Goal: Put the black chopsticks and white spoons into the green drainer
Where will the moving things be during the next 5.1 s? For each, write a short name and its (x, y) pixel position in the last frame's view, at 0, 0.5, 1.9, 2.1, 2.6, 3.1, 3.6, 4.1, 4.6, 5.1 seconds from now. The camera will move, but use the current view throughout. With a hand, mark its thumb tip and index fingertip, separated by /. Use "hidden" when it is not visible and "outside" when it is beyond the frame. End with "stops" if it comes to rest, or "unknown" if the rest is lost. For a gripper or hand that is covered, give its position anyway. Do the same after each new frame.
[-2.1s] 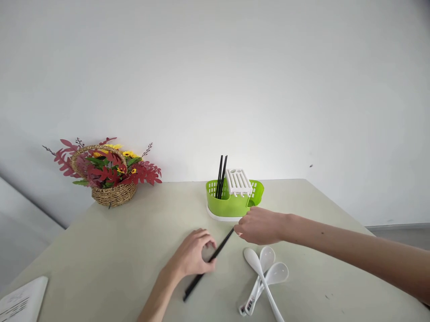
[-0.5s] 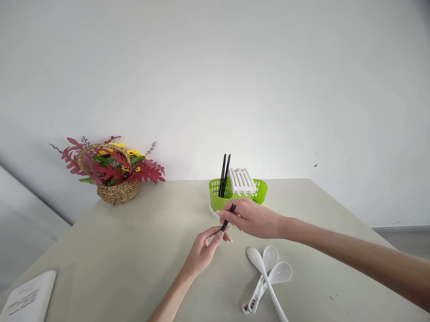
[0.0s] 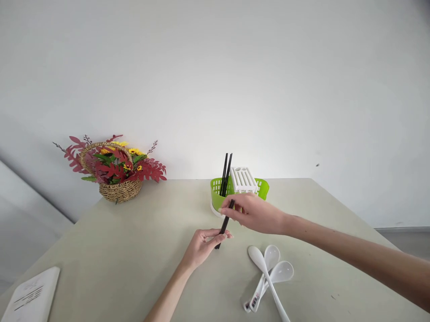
black chopsticks: (225, 224) (223, 190) (225, 175) stops
white spoon: (267, 276) (267, 276) (267, 276) (267, 276) (267, 276) (267, 276) (266, 275) (259, 264) (251, 246) (246, 240)
left hand: (225, 234)/(230, 234) (219, 226)/(219, 222) (219, 226)/(221, 233) (222, 228)/(223, 235) (227, 237)/(228, 242) (228, 238)/(228, 245) (230, 239)/(230, 245) (230, 233)/(231, 244) (231, 231)/(235, 247) (233, 231)/(236, 238)
right hand: (221, 209)/(225, 217) (225, 168)/(234, 176) (217, 187)/(221, 193) (238, 227)/(250, 234) (284, 261)/(289, 276) (282, 298)/(289, 314) (285, 297)/(279, 297) (271, 283)/(280, 298) (265, 258)/(272, 270) (267, 253)/(265, 247)

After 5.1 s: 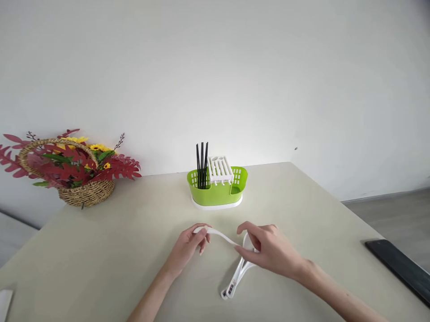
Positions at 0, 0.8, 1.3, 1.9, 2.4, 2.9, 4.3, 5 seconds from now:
white spoon: (220, 235) (157, 174) (175, 164) (190, 174) (187, 178) stops
white spoon: (240, 275) (240, 275) (240, 275) (240, 275) (240, 275) (240, 275) (240, 275) (253, 271)
left hand: (207, 228)/(212, 233) (142, 178)/(149, 188) (167, 161)/(167, 162) (197, 174)/(193, 173) (193, 177)/(192, 177) (191, 177)/(187, 172) (269, 250)/(259, 240) (275, 265)/(264, 260)
right hand: (241, 245)/(240, 239) (267, 223)/(264, 231) (266, 222)/(264, 230) (266, 224)/(263, 228) (265, 224)/(263, 229) (264, 224)/(262, 230) (263, 226)/(263, 235) (263, 227)/(264, 236)

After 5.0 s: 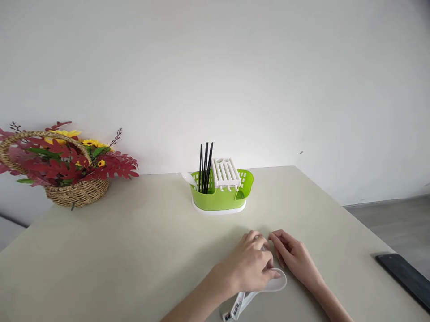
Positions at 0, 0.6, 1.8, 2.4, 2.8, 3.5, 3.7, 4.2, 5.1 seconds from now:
white spoon: (262, 288) (295, 316) (268, 301) (177, 171) (194, 180) (195, 189) (196, 191) (192, 184) (188, 181)
white spoon: (228, 314) (228, 314) (228, 314) (228, 314) (228, 314) (228, 314) (228, 314) (228, 314) (253, 268)
left hand: (284, 280)/(272, 273) (318, 321)/(297, 305) (294, 291)/(292, 291) (173, 168)/(168, 162) (195, 179)/(195, 179) (195, 193)/(202, 190) (206, 199)/(203, 192) (189, 183)/(190, 181) (178, 177)/(179, 175)
right hand: (270, 236)/(271, 246) (269, 239)/(270, 246) (262, 251)/(267, 259) (261, 250)/(265, 257) (261, 250)/(264, 258) (261, 250)/(263, 257) (261, 250)/(264, 257) (261, 250)/(263, 257) (250, 238)/(247, 239)

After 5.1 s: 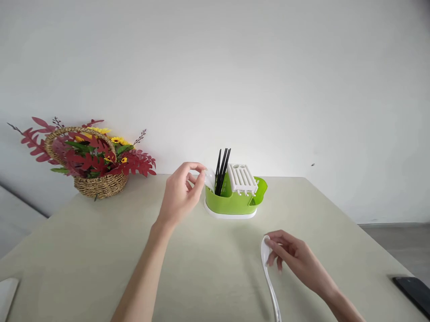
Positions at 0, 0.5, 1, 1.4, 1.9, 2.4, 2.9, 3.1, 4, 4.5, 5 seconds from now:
white spoon: (267, 272) (235, 186) (219, 185) (215, 192) (278, 183) stops
green drainer basket: (233, 199) (233, 199) (233, 199) (233, 199) (235, 198) (263, 192) (279, 188) stops
left hand: (206, 174)/(205, 173) (204, 206)/(207, 197) (184, 234)/(184, 208) (185, 237)/(189, 208) (195, 237)/(199, 215) (194, 236)/(198, 211) (202, 233)/(201, 215) (212, 235)/(208, 214) (259, 226)/(259, 220) (254, 225)/(261, 228) (250, 222)/(253, 223)
right hand: (268, 240)/(263, 242) (253, 177)/(249, 169) (227, 181)/(222, 180) (220, 190)/(215, 193) (226, 196)/(231, 171) (258, 189)/(265, 166) (278, 189)/(284, 166) (272, 198)/(273, 176) unknown

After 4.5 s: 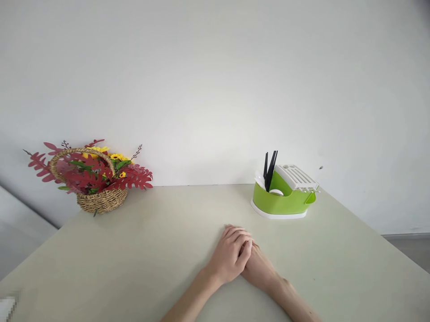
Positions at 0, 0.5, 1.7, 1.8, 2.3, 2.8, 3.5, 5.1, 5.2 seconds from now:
green drainer basket: (283, 198) (283, 198) (283, 198) (283, 198) (283, 198) (283, 198) (284, 201) (223, 237) (219, 241)
left hand: (250, 243)/(259, 246) (245, 239)/(250, 239) (220, 223)/(203, 235) (218, 224)/(201, 235) (215, 231)/(202, 236) (218, 230)/(207, 235) (227, 239)/(220, 244) (202, 230)/(193, 246) (189, 190)/(178, 185)
right hand: (237, 255)/(223, 233) (233, 254)/(220, 238) (249, 252)/(250, 259) (250, 252)/(250, 259) (251, 251)/(249, 258) (276, 225)/(278, 218) (291, 223)/(309, 204) (241, 275)/(235, 245) (242, 275)/(235, 246)

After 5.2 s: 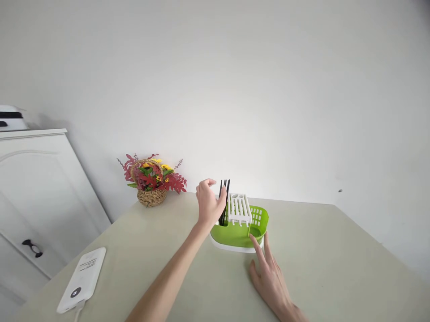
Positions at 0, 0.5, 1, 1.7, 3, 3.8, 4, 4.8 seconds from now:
black chopsticks: (225, 204) (218, 210) (159, 231) (176, 228) hidden (166, 241) stops
black chopsticks: (225, 204) (219, 209) (160, 230) (176, 228) hidden (166, 241) stops
white spoon: (285, 201) (285, 201) (285, 201) (285, 201) (285, 201) (214, 224) (215, 223) (221, 212)
left hand: (222, 188)/(215, 184) (218, 174)/(222, 184) (169, 173)/(169, 183) (179, 227)/(181, 231) (223, 231)/(226, 205) (223, 223)/(226, 211) (223, 222)/(227, 212) (225, 212)/(227, 211)

